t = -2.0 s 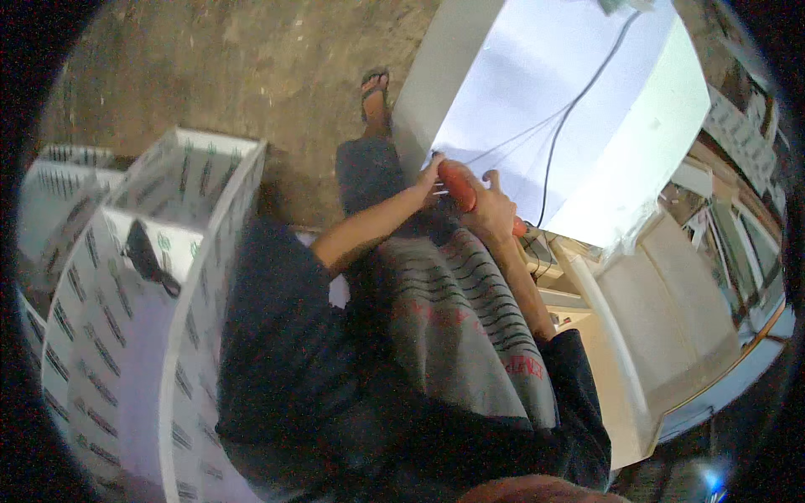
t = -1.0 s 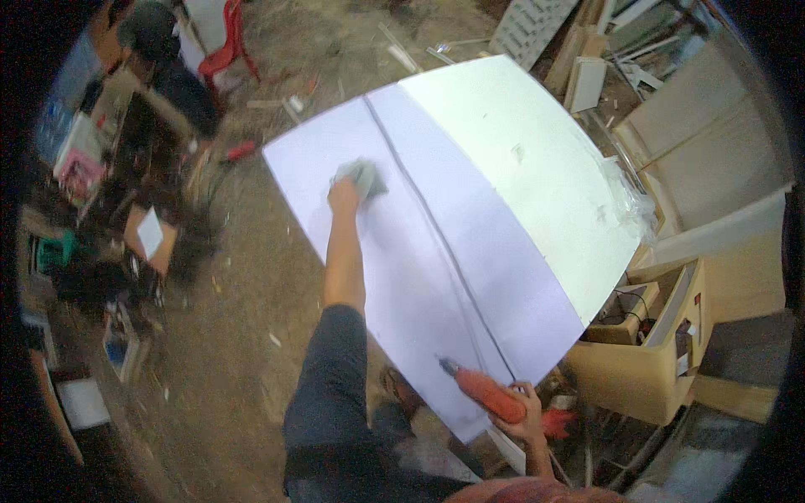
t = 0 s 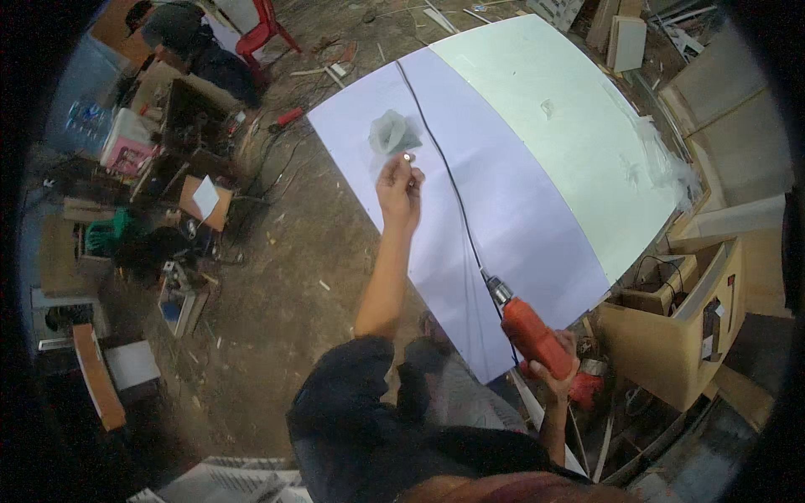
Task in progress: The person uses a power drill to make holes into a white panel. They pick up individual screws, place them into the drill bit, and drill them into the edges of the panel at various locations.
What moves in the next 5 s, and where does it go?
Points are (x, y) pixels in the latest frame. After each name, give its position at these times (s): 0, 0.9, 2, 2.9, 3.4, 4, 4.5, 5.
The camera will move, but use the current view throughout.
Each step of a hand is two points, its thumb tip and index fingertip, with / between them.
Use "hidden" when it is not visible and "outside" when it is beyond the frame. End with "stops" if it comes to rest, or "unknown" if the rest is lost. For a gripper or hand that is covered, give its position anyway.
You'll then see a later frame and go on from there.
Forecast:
orange power drill: (533, 337) (575, 321) (575, 324) (620, 351) (620, 354) (622, 364) (626, 353) (635, 345)
clear plastic bag of screws: (394, 133) (394, 133) (429, 276) (422, 311) (423, 325) stops
left hand: (401, 164)/(403, 159) (401, 198)/(402, 201) (423, 289)/(411, 288) (423, 287)/(419, 283) (439, 284)/(435, 281) (437, 283)/(429, 280) (436, 287)/(430, 288) (455, 275)/(449, 275)
right hand: (532, 366)/(551, 334) (584, 349)/(580, 318) (583, 352)/(590, 327) (611, 390)/(623, 358) (621, 387)/(631, 358) (616, 399)/(630, 369) (622, 390)/(640, 359) (630, 365)/(635, 361)

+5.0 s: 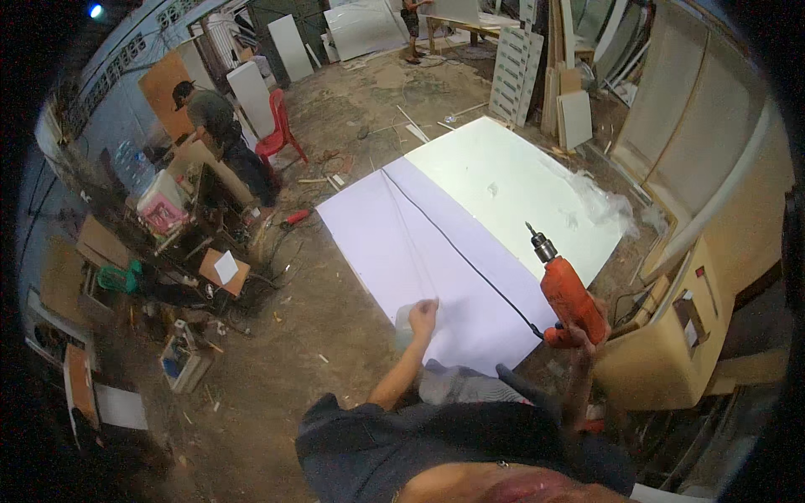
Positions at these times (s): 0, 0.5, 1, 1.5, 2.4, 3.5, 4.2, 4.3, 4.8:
orange power drill: (571, 298) (528, 324) (533, 321) (532, 324) (505, 324) (454, 373) (492, 377) (492, 375) (475, 364)
left hand: (437, 301)/(433, 303) (460, 267)/(453, 275) (450, 255)/(456, 246) (446, 254)/(457, 250) (426, 268)/(435, 278) (405, 347)/(414, 350) (448, 377)/(459, 373) (445, 373)/(457, 369) (432, 354)/(440, 351)
right hand: (573, 314)/(578, 312) (540, 354)/(545, 315) (544, 351)/(553, 311) (542, 355)/(549, 315) (506, 358)/(516, 307) (476, 392)/(459, 357) (503, 378)/(484, 362) (506, 381)/(483, 364) (488, 375)/(474, 351)

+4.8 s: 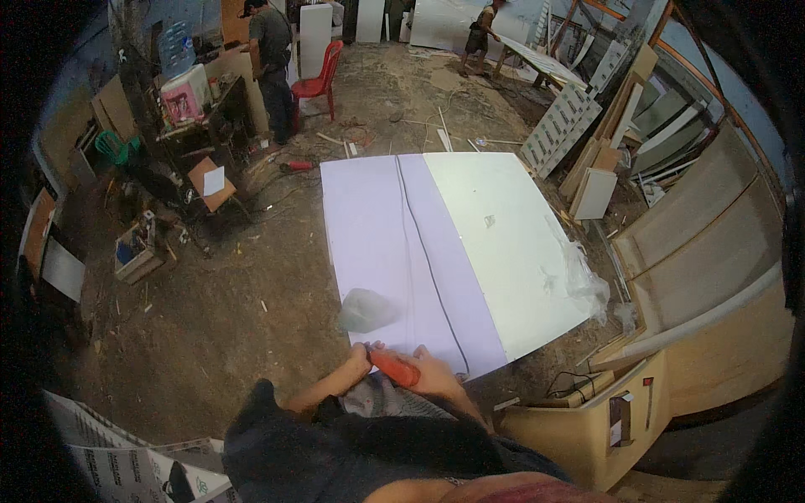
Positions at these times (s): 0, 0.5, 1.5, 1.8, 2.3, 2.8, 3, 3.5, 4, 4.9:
orange power drill: (394, 367) (389, 370) (385, 386) (394, 410) (410, 413) stops
left hand: (361, 343)/(370, 344) (360, 347)/(369, 346) (356, 363)/(365, 361) (379, 402)/(386, 400) (386, 404)/(394, 400) (384, 409)/(392, 405) (384, 407)/(391, 402) (384, 405)/(390, 399) (384, 406)/(391, 400) (392, 399)/(404, 400)
right hand: (401, 383)/(397, 354) (398, 388)/(394, 359) (396, 403)/(386, 373) (413, 423)/(394, 400) (433, 426)/(412, 402) (432, 429)/(406, 403) (429, 426)/(404, 400) (423, 425)/(406, 399) (425, 425)/(401, 399) (408, 418)/(393, 395)

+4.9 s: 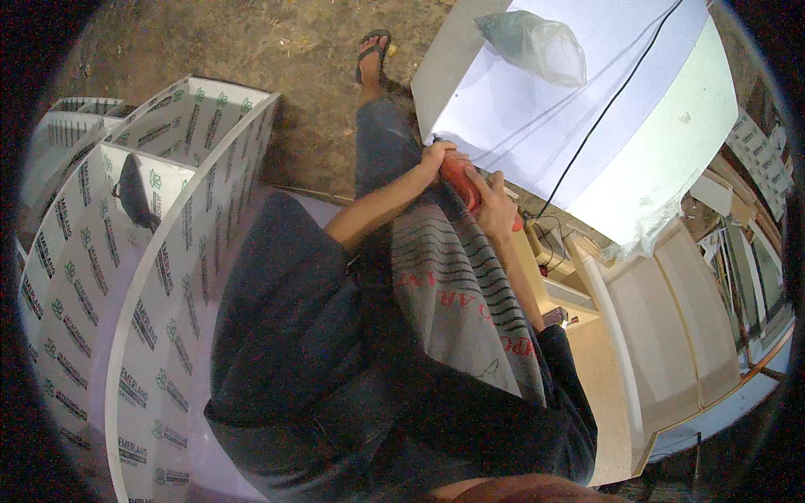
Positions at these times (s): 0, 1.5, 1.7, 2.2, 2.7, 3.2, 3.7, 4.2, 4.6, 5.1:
orange power drill: (460, 180) (624, 259) (614, 246) (619, 264) (619, 317) (618, 311) (615, 307) hidden hidden hidden
small metal screw: hidden hidden hidden hidden (740, 187) (716, 230) hidden hidden hidden hidden
left hand: (454, 144)/(463, 153) (512, 39)/(507, 27) (502, 35)/(499, 23) (519, 29)/(515, 22) (746, 168)/(745, 179) (727, 219)/(735, 207) (506, 25)/(509, 13) (509, 19)/(511, 14) (505, 11)/(500, 10) (532, 18)/(530, 10)
right hand: (463, 207)/(471, 169) (603, 283)/(608, 277) (594, 264)/(590, 249) (596, 291)/(606, 269) (581, 345)/(619, 326) (581, 343)/(623, 317) (569, 344)/(603, 314) unknown

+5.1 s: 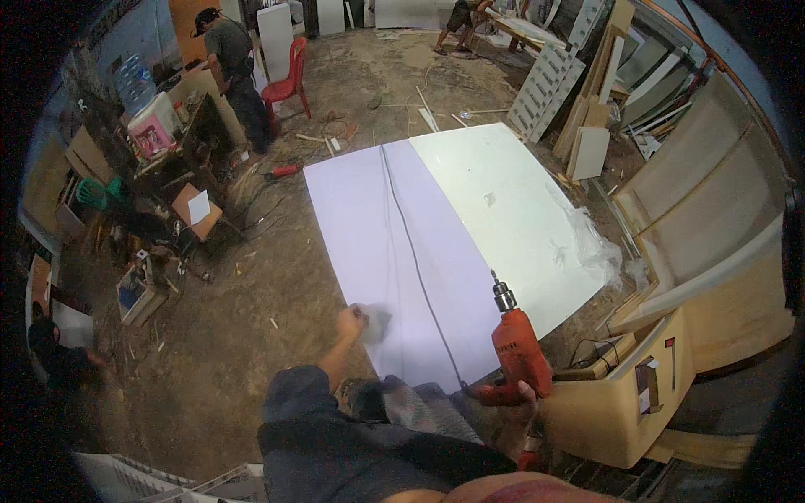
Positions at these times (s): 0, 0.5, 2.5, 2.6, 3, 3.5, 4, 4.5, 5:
orange power drill: hidden (509, 357) (440, 419) (440, 418) (438, 411) (437, 410) (437, 410) (434, 415) (445, 416)
left hand: (362, 312)/(358, 310) (402, 278)/(407, 268) (427, 417)/(435, 414) (427, 417)/(435, 413) (429, 414)/(435, 410) (432, 415)/(437, 411) (432, 414)/(438, 410) (430, 410)/(440, 408) (436, 403)/(443, 403)

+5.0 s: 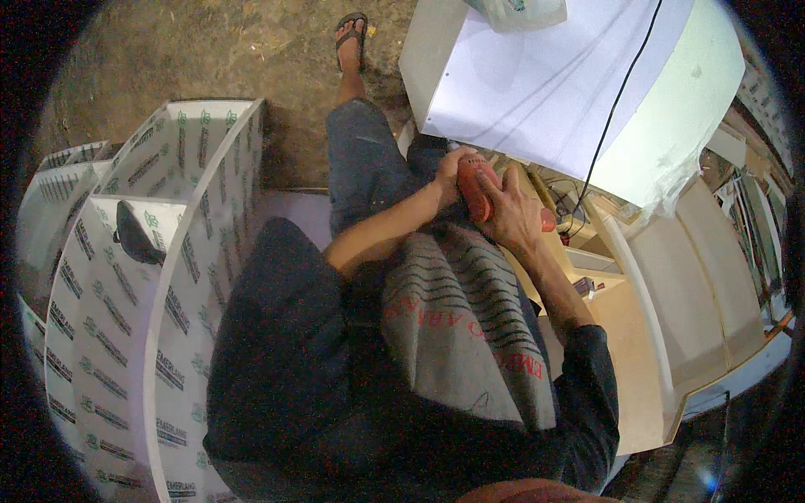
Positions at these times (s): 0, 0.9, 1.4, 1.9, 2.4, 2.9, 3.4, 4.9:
orange power drill: (477, 186) (477, 179) (479, 177) (558, 196) (660, 244) (627, 323) (607, 331) (641, 353)
left hand: (473, 149)/(481, 158) (470, 145)/(482, 154) (471, 142)/(491, 157) (420, 50)/(421, 43) outside outside outside (751, 348)/(760, 334)
right hand: (482, 211)/(479, 174) (484, 200)/(478, 167) (485, 198)/(482, 163) (560, 225)/(579, 194) (647, 276)/(651, 258) (611, 349)/(619, 330) (590, 355)/(597, 337) (604, 374)/(638, 357)

